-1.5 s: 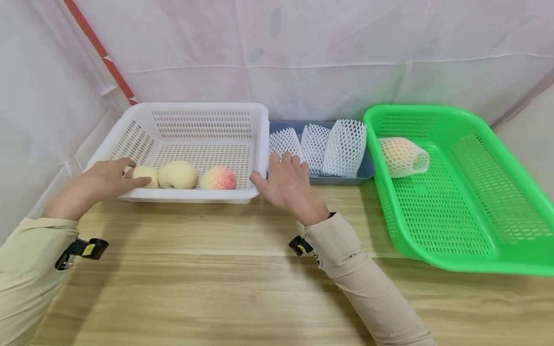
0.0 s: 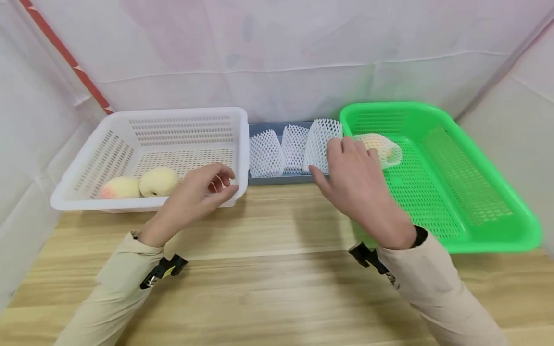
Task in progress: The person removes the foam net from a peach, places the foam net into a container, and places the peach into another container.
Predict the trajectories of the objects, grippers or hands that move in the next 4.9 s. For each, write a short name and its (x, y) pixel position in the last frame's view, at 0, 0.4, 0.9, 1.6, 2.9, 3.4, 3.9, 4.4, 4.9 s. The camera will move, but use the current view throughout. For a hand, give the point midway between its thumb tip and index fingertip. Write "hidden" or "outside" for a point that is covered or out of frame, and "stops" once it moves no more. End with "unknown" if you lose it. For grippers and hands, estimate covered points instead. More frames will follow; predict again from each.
yellow peach: (374, 146) (374, 146) (374, 146) (374, 146) (372, 149) (383, 140) (374, 146) (324, 195) (302, 205)
white foam net: (383, 149) (383, 149) (383, 149) (383, 149) (370, 149) (378, 139) (368, 146) (319, 194) (298, 204)
left hand: (241, 185) (263, 186) (320, 206) (381, 221) (393, 225) (390, 221) (346, 195) (294, 206) (279, 208)
right hand: (333, 169) (358, 177) (374, 180) (402, 160) (380, 149) (392, 139) (380, 148) (333, 195) (315, 207)

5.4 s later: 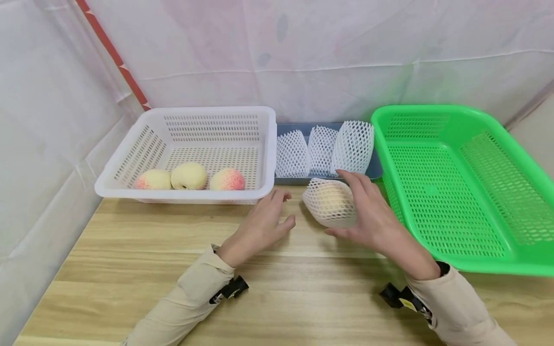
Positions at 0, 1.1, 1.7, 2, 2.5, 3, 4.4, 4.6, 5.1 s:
yellow peach: (332, 203) (341, 202) (337, 207) (334, 207) (312, 195) (297, 181) (269, 176) stops
white foam net: (329, 202) (338, 201) (335, 206) (333, 209) (318, 202) (313, 186) (336, 166) (338, 164) (333, 152)
left hand: (300, 208) (306, 211) (311, 192) (319, 196) (313, 197) (299, 184) (278, 177) (277, 176) (272, 176)
right hand: (343, 202) (352, 203) (343, 211) (342, 210) (337, 197) (350, 188) (368, 161) (369, 158) (367, 148)

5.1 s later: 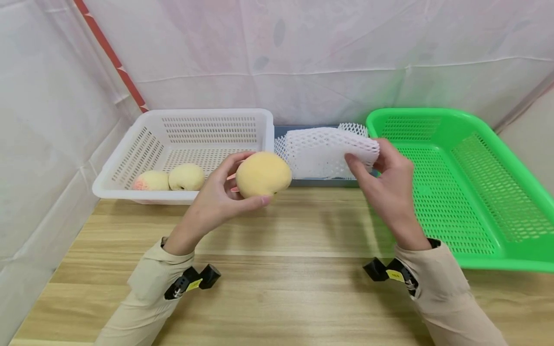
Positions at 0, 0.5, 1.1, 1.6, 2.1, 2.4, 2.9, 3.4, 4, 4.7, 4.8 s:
yellow peach: (263, 176) (262, 177) (264, 180) (264, 181) (262, 180) (261, 180) (255, 177) (235, 171) (223, 161) (220, 151) (221, 150)
white foam net: (329, 153) (318, 151) (320, 155) (317, 153) (315, 158) (317, 156) (318, 152) (321, 160) stops
left hand: (270, 177) (268, 177) (270, 179) (271, 181) (268, 179) (268, 179) (262, 177) (242, 171) (229, 161) (228, 151) (229, 150)
right hand: (361, 149) (356, 148) (345, 161) (333, 164) (320, 171) (319, 171) (310, 166) (285, 173) (276, 175) stops

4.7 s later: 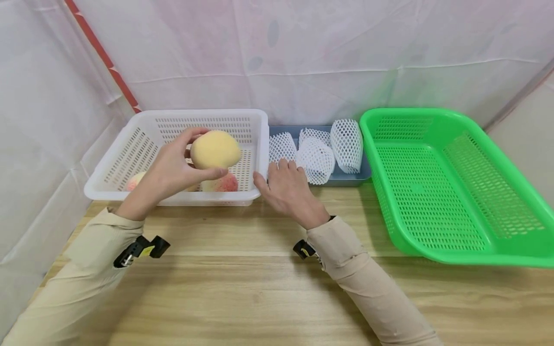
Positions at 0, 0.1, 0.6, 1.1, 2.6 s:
yellow peach: (216, 152) (216, 151) (228, 148) (234, 141) (243, 161)
left hand: (224, 152) (225, 150) (236, 148) (240, 139) (253, 159)

